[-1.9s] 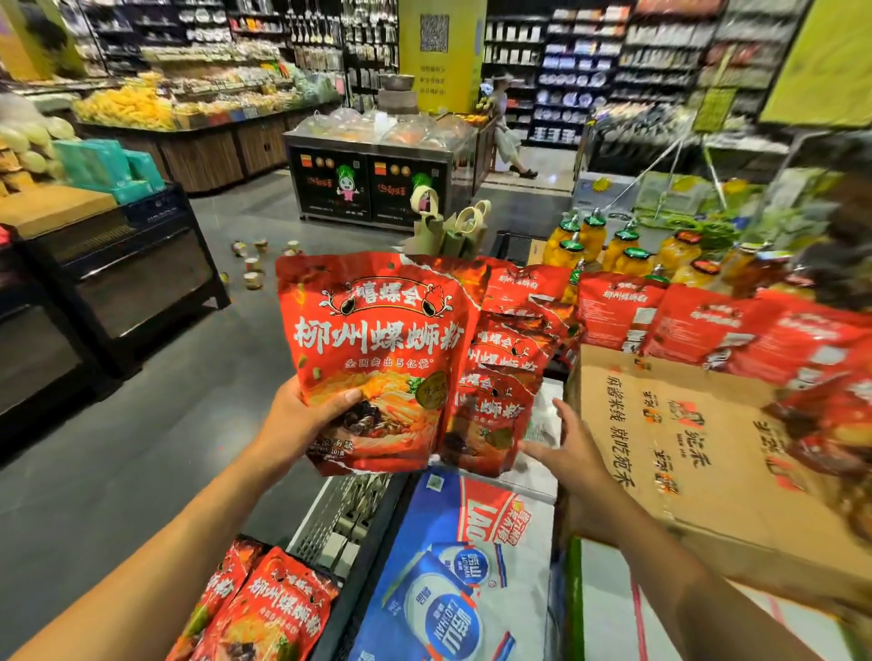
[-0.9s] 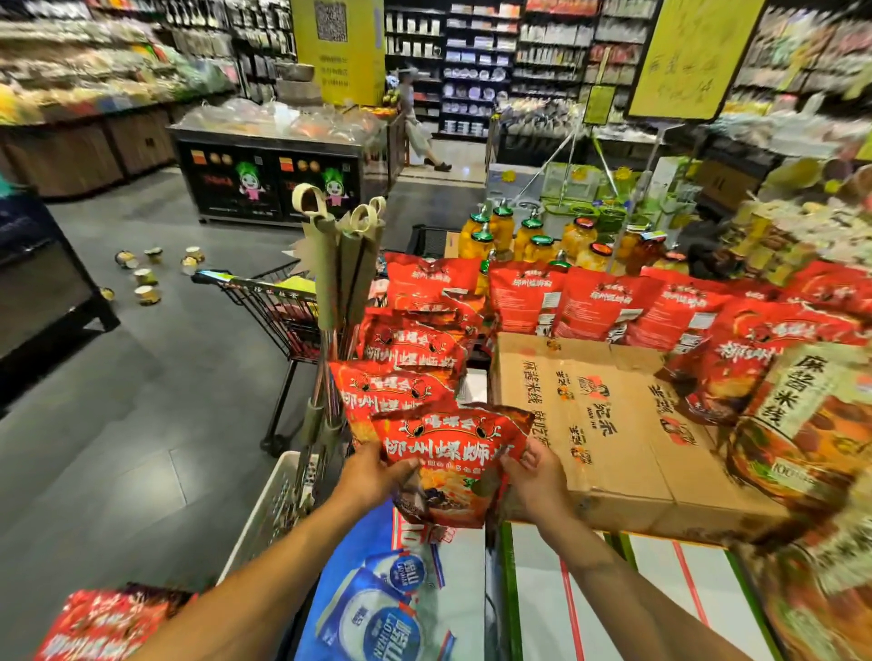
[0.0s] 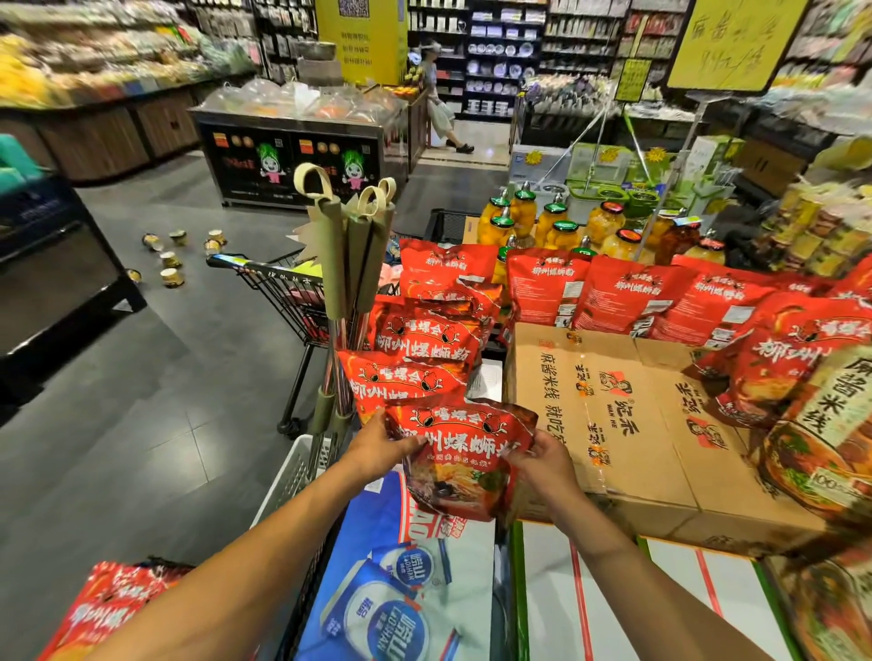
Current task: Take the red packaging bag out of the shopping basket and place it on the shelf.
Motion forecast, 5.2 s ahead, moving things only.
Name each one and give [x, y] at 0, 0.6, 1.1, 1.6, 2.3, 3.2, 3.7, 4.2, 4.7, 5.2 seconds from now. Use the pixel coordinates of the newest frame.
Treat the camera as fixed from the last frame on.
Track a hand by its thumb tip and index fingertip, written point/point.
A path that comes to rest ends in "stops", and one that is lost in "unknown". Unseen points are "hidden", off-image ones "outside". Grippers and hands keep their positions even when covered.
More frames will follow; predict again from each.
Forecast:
red noodle bag: [461, 457] [460, 451] [464, 442] [443, 460] stops
red noodle bag: [109, 609] [109, 609] [109, 609] [109, 609] [109, 609] [85, 654] [84, 657] [73, 653] [73, 636] [35, 547]
red noodle bag: [222, 658] [222, 658] [222, 658] [222, 658] [222, 658] outside outside outside outside [224, 587]
left hand: [427, 438]/[405, 416] [405, 460]/[380, 418] [282, 536]/[263, 477] outside outside [56, 659]/[53, 631] outside/[73, 656] outside/[78, 638] [56, 645]/[71, 624] [1, 567]/[13, 548]
right hand: [500, 448]/[509, 432] [506, 464]/[528, 443] [402, 529]/[431, 491] outside/[140, 601] [10, 649]/[53, 589] [154, 651]/[186, 610] outside/[232, 650] outside outside/[206, 653] [150, 600]/[176, 580]

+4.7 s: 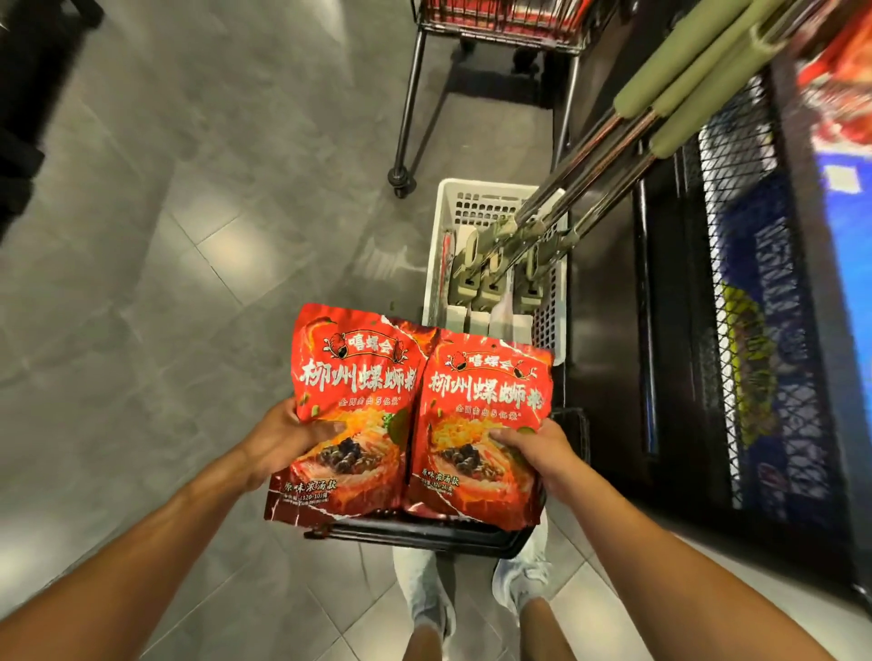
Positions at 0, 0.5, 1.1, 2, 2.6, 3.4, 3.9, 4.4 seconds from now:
red noodle bag: [352, 416] [279, 317] hidden hidden hidden hidden hidden hidden
red noodle bag: [480, 429] [516, 351] outside hidden hidden outside outside outside
left hand: [348, 428]/[341, 405] [281, 348]/[274, 319] unknown
right hand: [489, 433]/[503, 419] [529, 377]/[547, 347] outside unknown

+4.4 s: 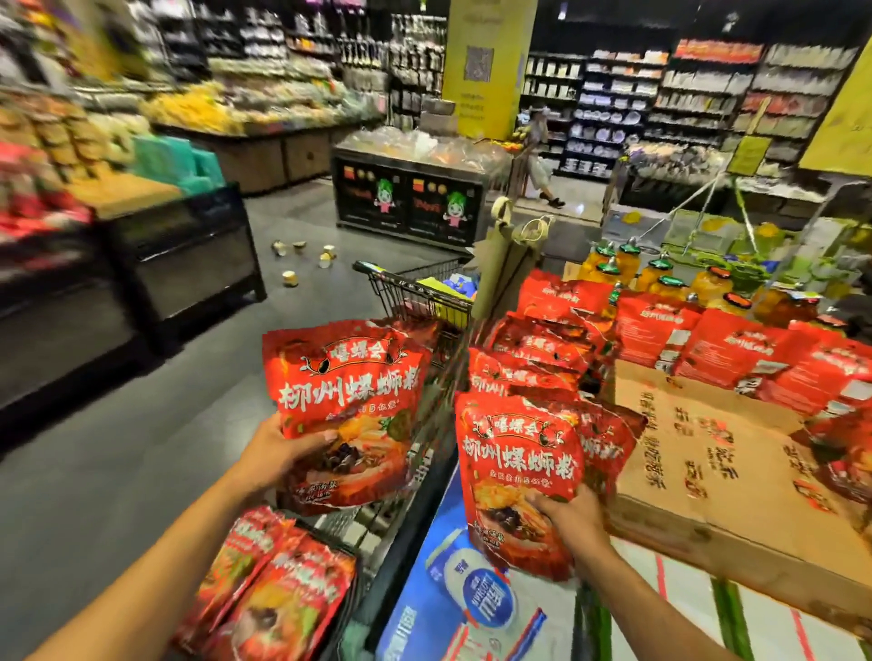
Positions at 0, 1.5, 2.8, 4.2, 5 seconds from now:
red noodle bag: [347, 416] [376, 418] [568, 519] [527, 526] [512, 519]
red noodle bag: [520, 481] [509, 454] [499, 439] stops
left hand: [347, 435]/[331, 412] [364, 441]/[360, 417] [528, 496]/[517, 478] [472, 541]/[488, 476] [192, 578]/[205, 506]
right hand: [526, 494]/[541, 484] [543, 500]/[570, 483] [604, 518]/[623, 507] [580, 610]/[639, 603] [269, 602]/[316, 558]

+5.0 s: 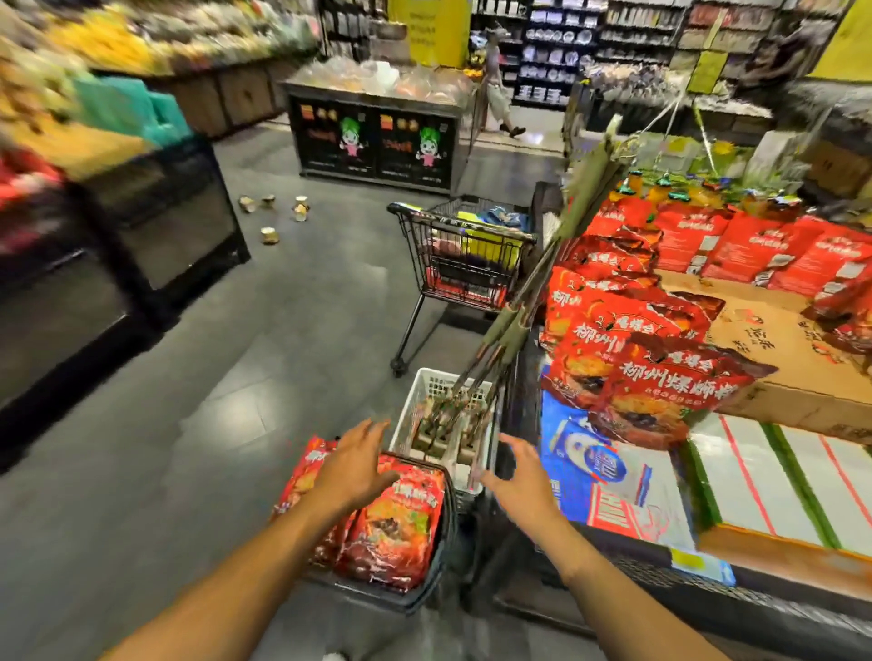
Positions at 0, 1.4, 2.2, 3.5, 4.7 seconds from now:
red noodle bag: [311, 493] [324, 487] [320, 477] [378, 261] [493, 310]
red noodle bag: [395, 525] [395, 517] [391, 503] [529, 282] [638, 415]
left hand: [401, 472]/[382, 421] [319, 493]/[313, 489] [312, 488]/[314, 479] [355, 287]/[367, 269] [490, 337]/[482, 320]
right hand: [476, 476]/[495, 442] [399, 513]/[430, 523] [391, 507]/[399, 505] [545, 314]/[556, 304] [676, 418]/[677, 394]

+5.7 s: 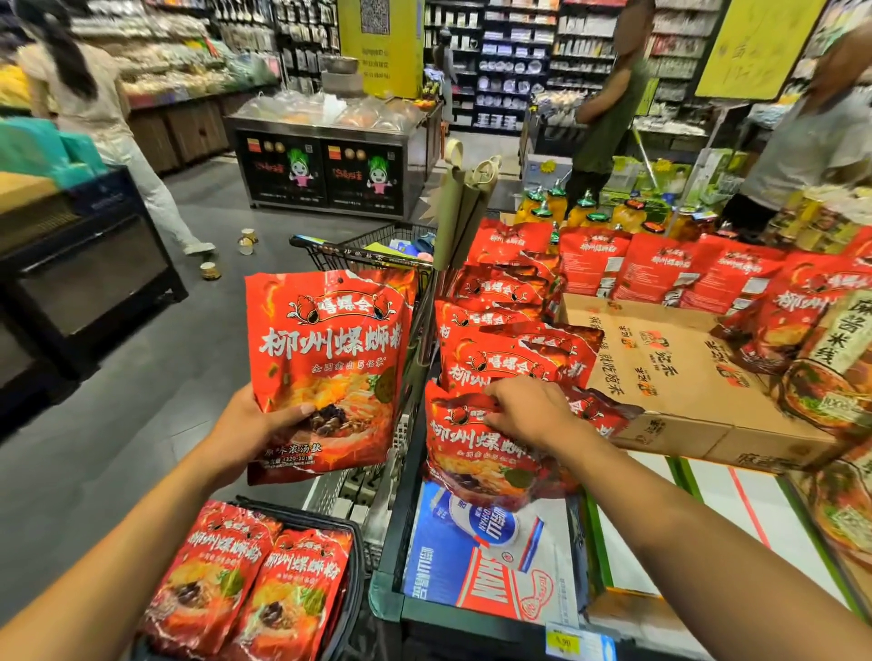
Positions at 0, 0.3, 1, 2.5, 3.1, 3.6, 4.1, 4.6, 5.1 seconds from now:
red noodle bag: [327, 375] [339, 361] [510, 330] [549, 488] [556, 488] [526, 498] stops
red noodle bag: [484, 450] [485, 448] [462, 446] stops
left hand: [324, 408]/[310, 384] [325, 403]/[319, 369] [475, 378]/[473, 334] [494, 478]/[495, 477] [419, 521]/[419, 465] [157, 603]/[162, 520] [75, 606]/[74, 543] [124, 558]/[127, 516] [176, 563]/[179, 546]
right hand: [482, 414]/[491, 408] [479, 420]/[477, 383] [581, 356]/[591, 325] [590, 504]/[607, 478] [551, 545]/[598, 522] [286, 592]/[329, 519] [175, 588]/[223, 525] [233, 558]/[264, 510] [267, 581]/[294, 554]

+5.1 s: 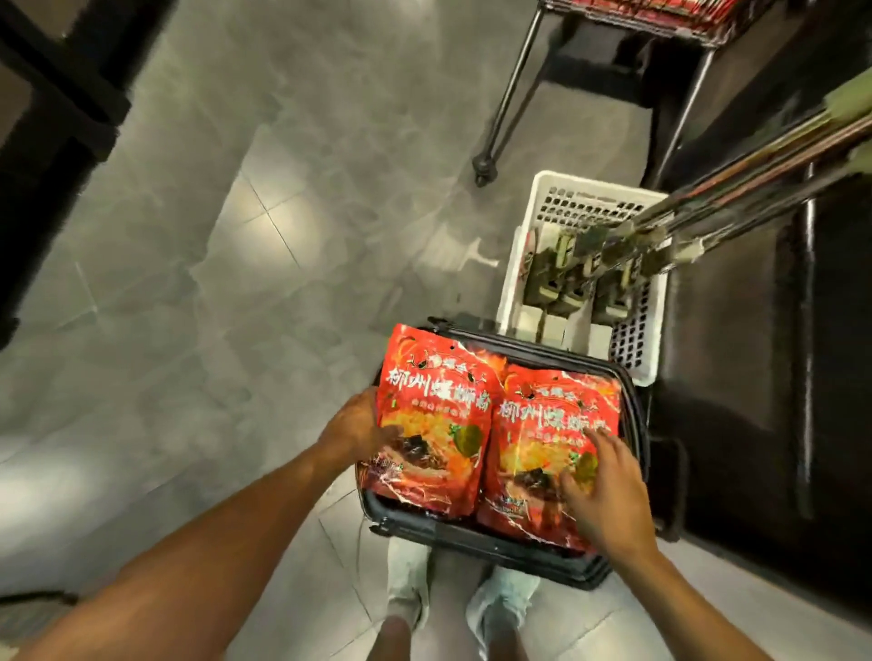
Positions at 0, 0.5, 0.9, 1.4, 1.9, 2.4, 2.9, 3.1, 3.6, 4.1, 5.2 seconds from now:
red noodle bag: [433, 420] [439, 435] [441, 438] [454, 432] [479, 279] hidden hidden hidden hidden hidden outside
red noodle bag: [548, 457] [547, 456] [542, 457] [542, 457] [673, 329] hidden hidden hidden hidden hidden hidden
left hand: [406, 429]/[391, 396] [433, 432]/[424, 420] [440, 449]/[437, 433] [448, 439]/[453, 426] [456, 306]/[464, 288] unknown
right hand: [562, 472]/[588, 432] [578, 484]/[620, 460] [564, 468]/[600, 463] [564, 468]/[569, 461] [776, 355]/[783, 350] unknown

